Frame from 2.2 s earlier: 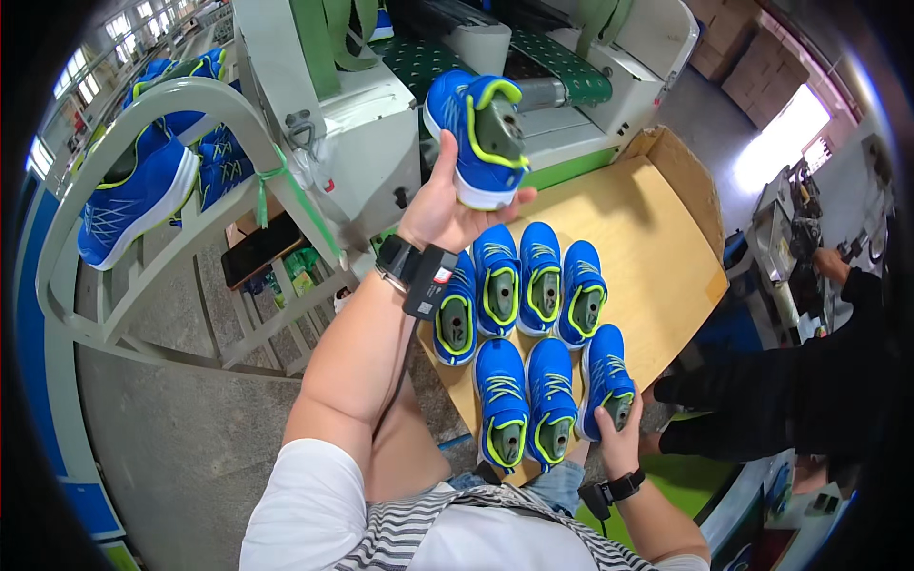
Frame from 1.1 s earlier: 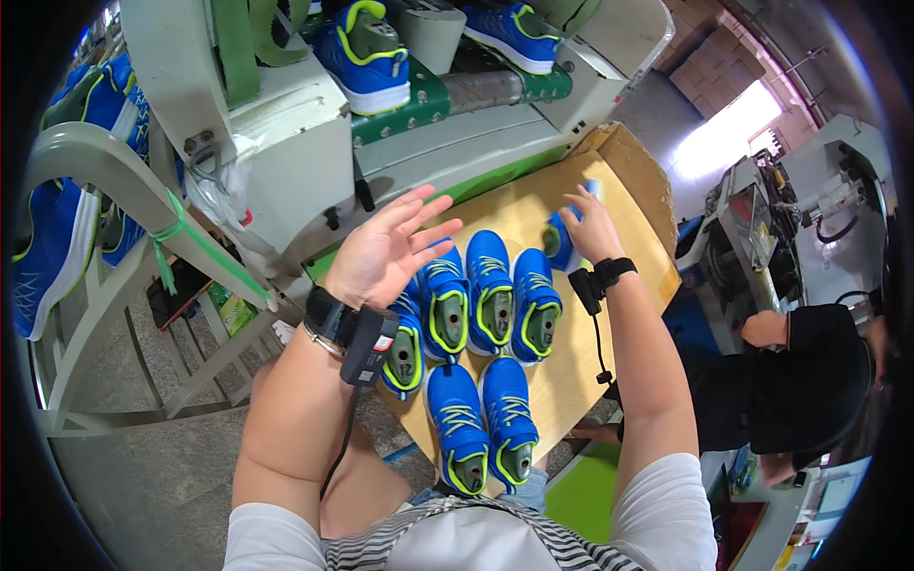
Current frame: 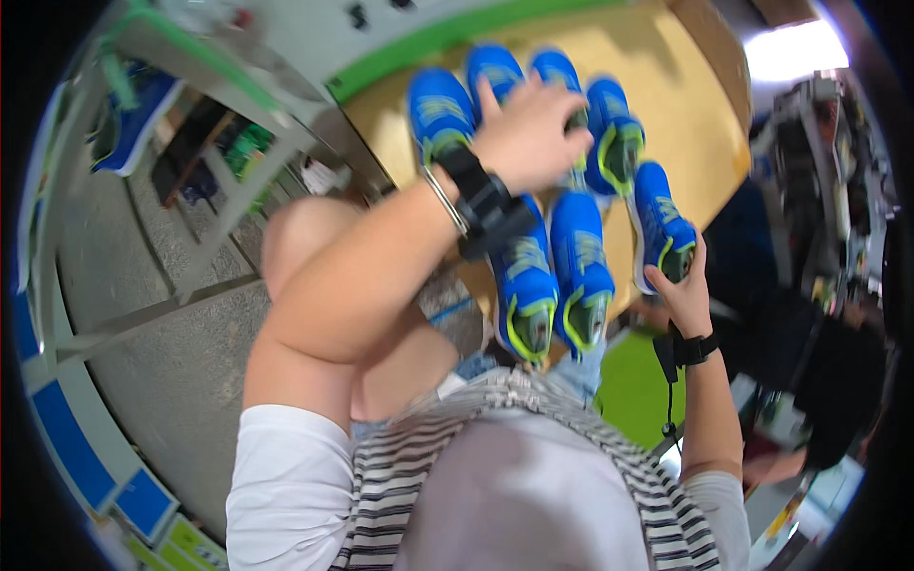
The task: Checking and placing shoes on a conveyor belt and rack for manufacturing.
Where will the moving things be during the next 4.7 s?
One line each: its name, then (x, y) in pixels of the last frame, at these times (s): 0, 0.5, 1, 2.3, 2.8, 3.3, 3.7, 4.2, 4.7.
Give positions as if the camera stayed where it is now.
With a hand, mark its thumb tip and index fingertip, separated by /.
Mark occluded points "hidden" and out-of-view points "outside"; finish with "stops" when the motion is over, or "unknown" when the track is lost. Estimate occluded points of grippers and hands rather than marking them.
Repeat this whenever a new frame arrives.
blue sneaker with lime trim: (661, 226) (623, 267) (624, 265) (629, 265) stops
left hand: (584, 144)/(575, 102) (558, 169)/(567, 109) (556, 165)/(567, 105) (456, 509)/(504, 498) (456, 471)/(469, 460) (452, 504)/(468, 501) (477, 462)/(476, 424) (446, 396)/(465, 382) (580, 139)/(590, 135)
right hand: (651, 270)/(691, 224) (605, 309)/(649, 272) (608, 302)/(649, 267) (617, 300)/(653, 265) (616, 301)/(650, 266) (618, 299)/(651, 266) (617, 302)/(649, 267) (612, 305)/(651, 268) (606, 308)/(645, 270)

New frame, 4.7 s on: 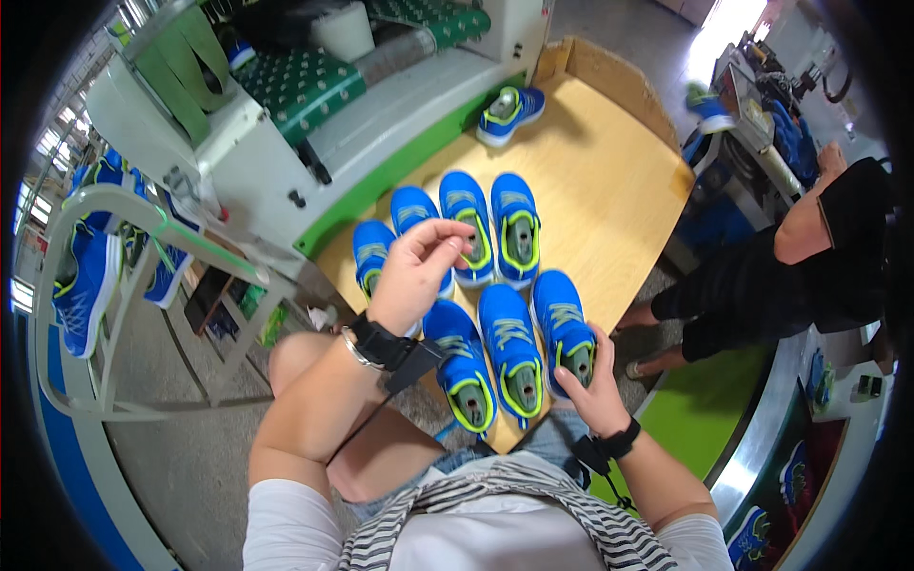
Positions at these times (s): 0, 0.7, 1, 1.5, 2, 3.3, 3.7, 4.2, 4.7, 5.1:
blue sneaker with lime trim: (566, 331) (566, 331) (566, 331) (566, 331) (566, 331) (566, 331) (566, 331) (566, 331) (571, 337) (518, 49)
blue sneaker with lime trim: (510, 114) (490, 109) (506, 98) (360, 91) (310, 76) (273, 60) stops
blue sneaker with lime trim: (516, 226) (516, 226) (516, 226) (516, 226) (555, 128) outside stops
blue sneaker with lime trim: hidden hidden hidden hidden hidden (557, 148) (562, 175) (449, 149) (281, 84) (283, 84)
left hand: (460, 241)/(472, 233) (449, 210)/(459, 205) (449, 189)/(459, 185) (331, 118)/(411, 97) (325, 117)/(360, 102) (435, 193)/(455, 189) (450, 198)/(469, 195) (422, 191)/(510, 205) (301, 115)/(348, 79) (328, 122)/(351, 103)
right hand: (560, 372)/(591, 326) (500, 97)/(543, 83) (535, 100)/(534, 106) (521, 209)/(529, 161) (575, 142)/(583, 126) (552, 301)/(541, 274) (601, 216)/(617, 187) (519, 101)/(525, 96) (581, 385)/(614, 334) (570, 79)/(567, 60)

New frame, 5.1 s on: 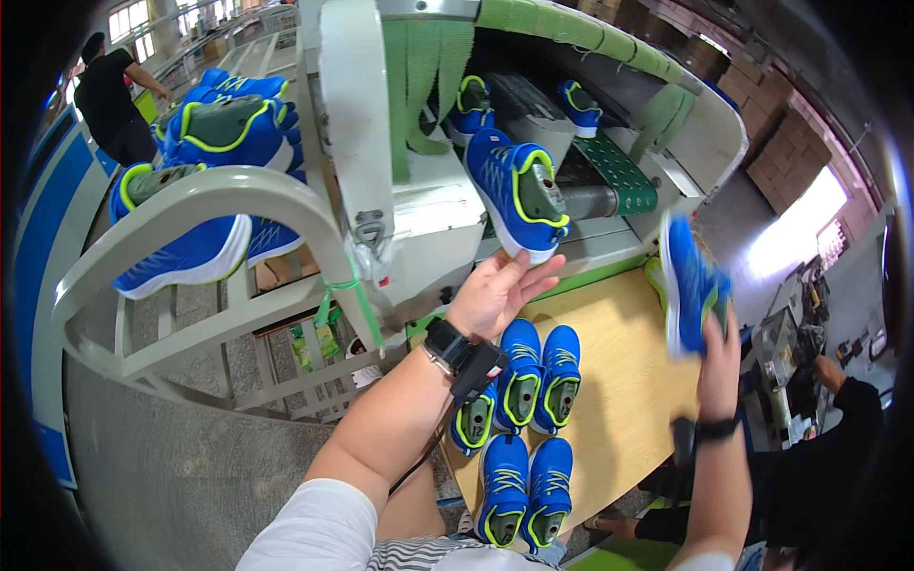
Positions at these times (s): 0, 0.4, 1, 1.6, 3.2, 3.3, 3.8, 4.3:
blue sneaker with lime trim: (693, 285) (619, 153) (619, 153) (619, 153) (619, 153) (619, 153) (619, 153) hidden
blue sneaker with lime trim: (657, 278) (657, 278) (657, 278) (657, 278) (657, 396) (671, 425) (664, 448) (639, 450)
blue sneaker with lime trim: (514, 193) (466, 121) stops
blue sneaker with lime trim: hidden hidden (699, 370) (663, 374) (593, 394) stops
left hand: (523, 250)/(544, 240) (562, 316)/(569, 288) (563, 422)/(585, 382) unknown
right hand: (706, 321)/(708, 296) (621, 234)/(640, 187) (588, 452)/(586, 424) (623, 398)/(662, 374) (662, 421)/(687, 393) (677, 461)/(698, 436) (675, 473)/(686, 455) (668, 443)/(661, 434)

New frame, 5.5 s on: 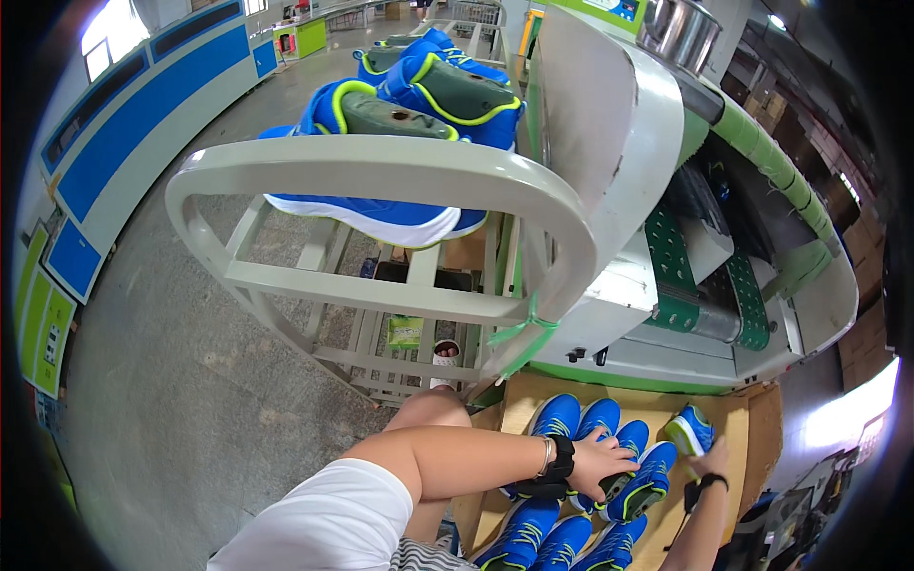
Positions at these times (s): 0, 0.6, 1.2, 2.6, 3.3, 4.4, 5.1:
blue sneaker with lime trim: (614, 547) (614, 547) (615, 551) (761, 254) stops
blue sneaker with lime trim: (690, 430) (666, 547) (712, 322) (674, 225) stops
left hand: (593, 500)/(637, 464) (668, 497)/(651, 560) (656, 323)/(684, 339) (671, 440)/(683, 421) (594, 517)/(622, 495) (585, 516)/(620, 497) (583, 517)/(619, 496)
right hand: (689, 460)/(715, 439) (694, 527)/(733, 530) outside/(627, 564) (723, 491)/(744, 485) outside outside outside

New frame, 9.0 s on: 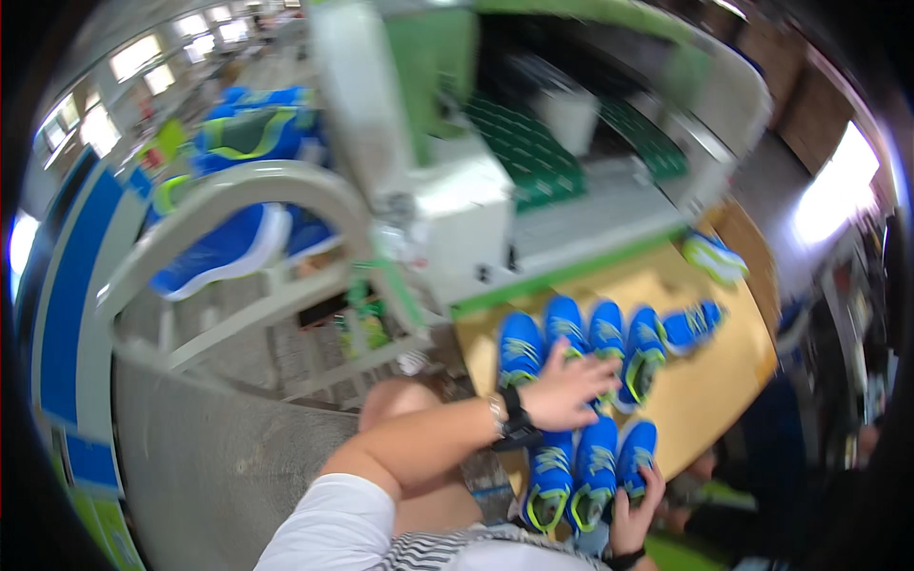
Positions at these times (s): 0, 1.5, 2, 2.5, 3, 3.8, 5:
blue sneaker with lime trim: (641, 357) (641, 357) (680, 326) (641, 122) (630, 103) stops
blue sneaker with lime trim: (688, 327) (583, 220) (523, 152) (506, 131) stops
blue sneaker with lime trim: hidden hidden hidden hidden (685, 286) (646, 288) (557, 185)
blue sneaker with lime trim: (606, 343) (606, 343) (606, 343) (606, 343) (606, 343) (606, 343) (652, 132)
left hand: (588, 418)/(614, 382) (565, 236)/(625, 245) (531, 200)/(571, 190) (554, 250)/(572, 235) (569, 259)/(584, 241) (593, 280)/(641, 309) (572, 247)/(592, 221)
right hand: (622, 495)/(641, 471) (670, 351)/(693, 310) (699, 338)/(706, 317) (658, 163)/(654, 119) (695, 299)/(722, 277) (659, 299)/(681, 259) (675, 148)/(679, 114)

